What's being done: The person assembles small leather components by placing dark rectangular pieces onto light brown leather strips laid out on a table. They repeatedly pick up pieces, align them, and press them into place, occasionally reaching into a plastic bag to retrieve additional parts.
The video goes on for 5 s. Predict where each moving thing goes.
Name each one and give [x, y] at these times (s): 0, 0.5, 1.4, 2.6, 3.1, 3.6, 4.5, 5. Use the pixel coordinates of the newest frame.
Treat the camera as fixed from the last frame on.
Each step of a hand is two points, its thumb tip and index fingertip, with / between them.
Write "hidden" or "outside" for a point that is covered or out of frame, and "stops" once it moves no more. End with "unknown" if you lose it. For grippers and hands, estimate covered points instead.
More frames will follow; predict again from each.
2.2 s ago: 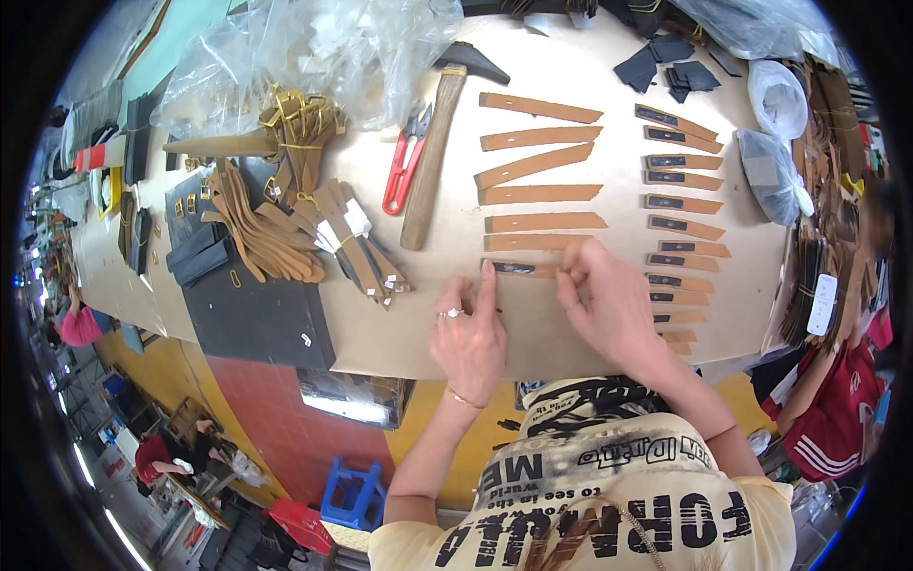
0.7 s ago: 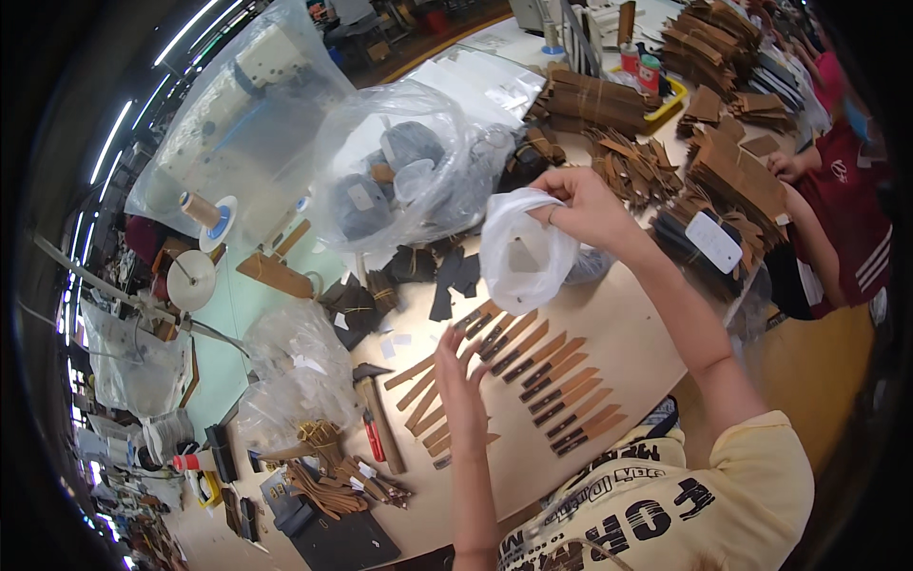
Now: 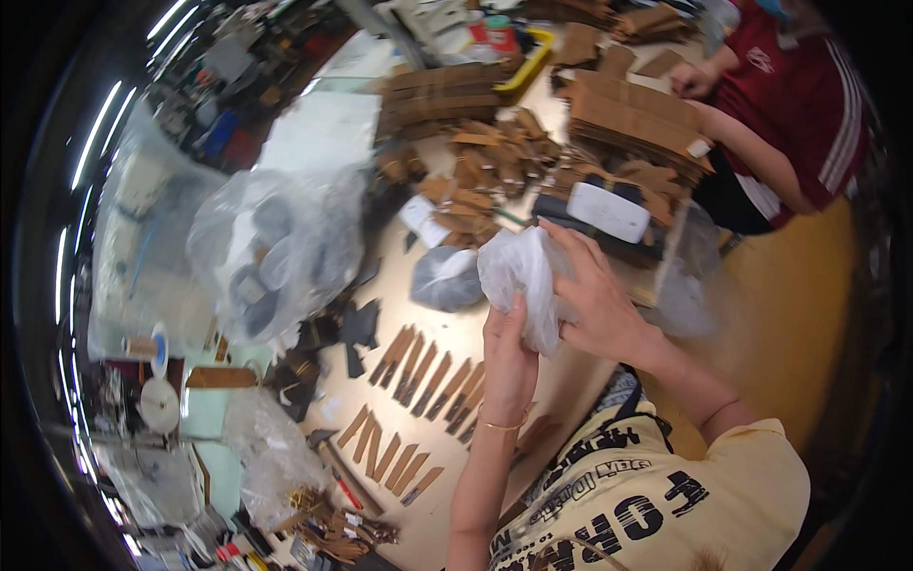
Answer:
white plastic bag with rolled rim: [519, 283] [683, 247] [447, 363] hidden hidden hidden hidden [400, 134]
large clear bag of dark parts: [278, 250] [278, 250] [278, 250] [282, 250] [221, 244] [266, 524] [509, 485] hidden
left hand: [507, 296]/[523, 274] [675, 293]/[699, 267] [420, 381]/[410, 363] [293, 328]/[251, 356] [116, 287]/[135, 282] unknown
right hand: [552, 314]/[535, 281] [722, 292]/[728, 290] [466, 250]/[467, 238] [303, 196]/[299, 145] [139, 152]/[141, 161] [236, 301]/[247, 299] [243, 243]/[249, 237] [353, 133]/[358, 129]

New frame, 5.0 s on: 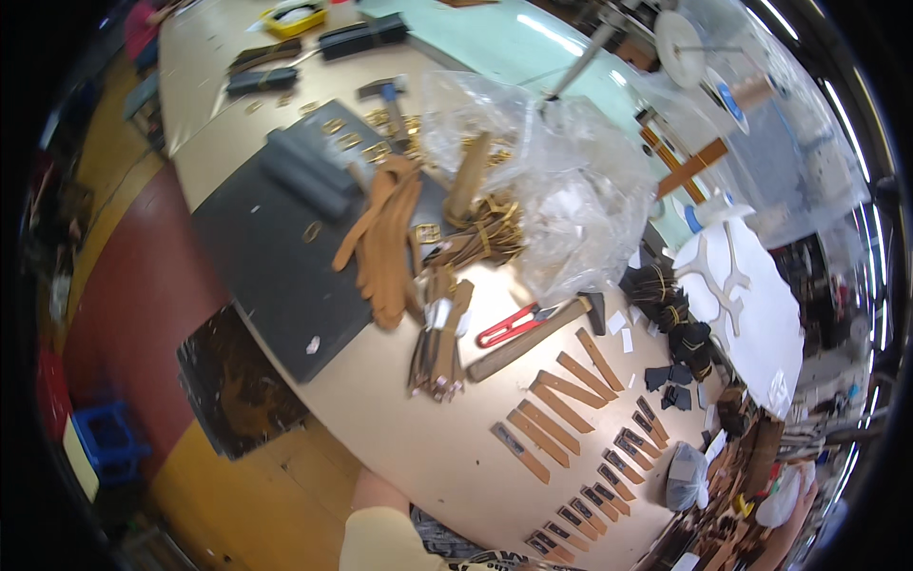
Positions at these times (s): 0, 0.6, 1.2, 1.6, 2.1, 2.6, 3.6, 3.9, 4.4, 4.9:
white plastic bag with rolled rim: [785, 495] [747, 488] [580, 487] hidden hidden hidden hidden hidden hidden hidden
large clear bag of dark parts: hidden hidden [240, 502] [545, 506] [590, 522] [558, 471] [600, 122] [577, 119] [646, 184] [661, 178]
left hand: [416, 412]/[405, 404] [361, 397]/[380, 389] [283, 499]/[304, 473] outside/[582, 562] [583, 507]/[573, 498] [530, 532]/[521, 482] [562, 64]/[602, 77] [580, 62]/[571, 105] [590, 84]/[585, 63] [723, 433]/[736, 419]
right hand: [791, 438]/[788, 434] [763, 464]/[760, 460] [570, 490]/[569, 423] [600, 515]/[574, 452] [628, 508]/[605, 495] [653, 488]/[618, 477] [640, 218]/[640, 171] [606, 179]/[620, 145] [710, 242]/[717, 216] outside

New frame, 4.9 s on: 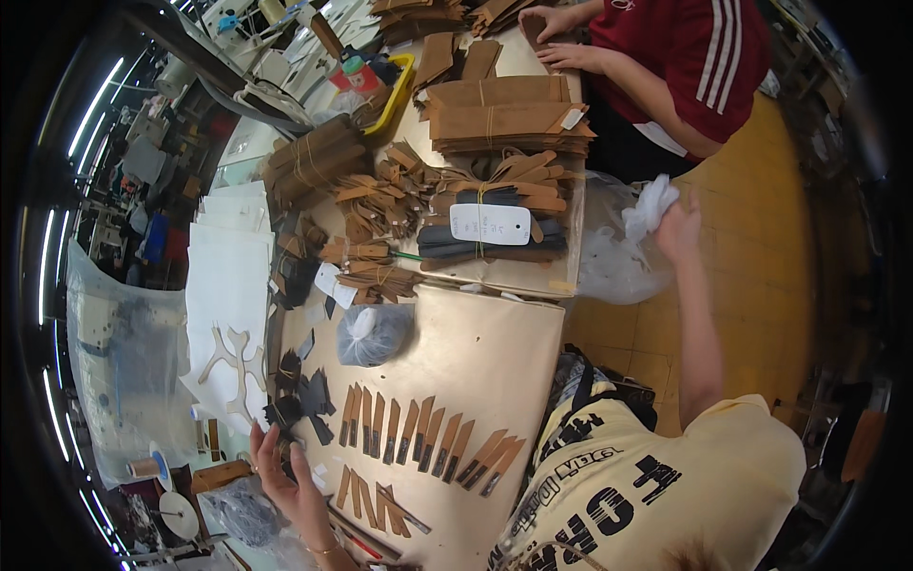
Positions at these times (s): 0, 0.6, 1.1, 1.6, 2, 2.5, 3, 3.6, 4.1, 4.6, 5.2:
small white plastic bag: [649, 207] [622, 224] [418, 340] [304, 376] [318, 410] [306, 302] [304, 303] [237, 301] [254, 271] [249, 292] [256, 296]
banded bundle of brown and black leather pieces: [298, 250] [298, 250] [298, 250] [298, 250] [298, 250] [314, 239] [306, 243] [299, 211] [315, 272] [310, 302] [335, 309]
left hand: [292, 450]/[276, 428] [351, 445]/[328, 423] [404, 387]/[395, 374] [318, 416]/[279, 413] [295, 425]/[291, 440] [274, 313]/[288, 305] [277, 309]/[286, 294] [194, 305]/[204, 302] [257, 284]/[255, 284] [252, 292]/[263, 302] [294, 291]/[298, 286]
right hand: [687, 189]/[656, 175] [633, 224]/[626, 209] [416, 261]/[409, 266] [283, 324]/[285, 331] [288, 333]/[286, 330] [282, 258]/[312, 227] [282, 275]/[286, 222] [302, 184]/[274, 203] [320, 234]/[288, 268] [313, 271]/[300, 278] [334, 282]/[328, 269]

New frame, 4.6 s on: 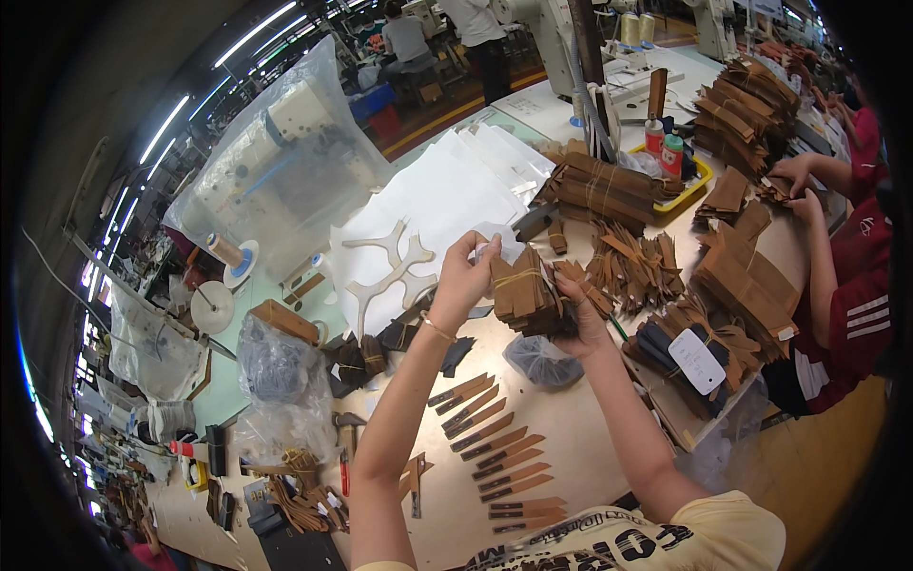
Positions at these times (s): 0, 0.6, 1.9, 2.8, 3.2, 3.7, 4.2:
small white plastic bag: [495, 240] [504, 252] [527, 267] [499, 279] [499, 284] [502, 277] [499, 272]
banded bundle of brown and black leather pieces: [528, 291] [542, 315] [565, 305] [500, 300] [498, 280] [500, 270] [490, 253]
left hand: [499, 244]/[497, 257] [542, 279]/[542, 277] [572, 343]/[575, 330] [471, 283]/[508, 283] [457, 274]/[496, 278] [481, 280]/[474, 280] [460, 272]/[456, 259]
right hand: [562, 278]/[539, 269] [570, 300]/[561, 281] [577, 293]/[581, 282] [525, 264]/[520, 256] [519, 248]/[526, 250] [519, 250]/[523, 252] [519, 235]/[511, 221]

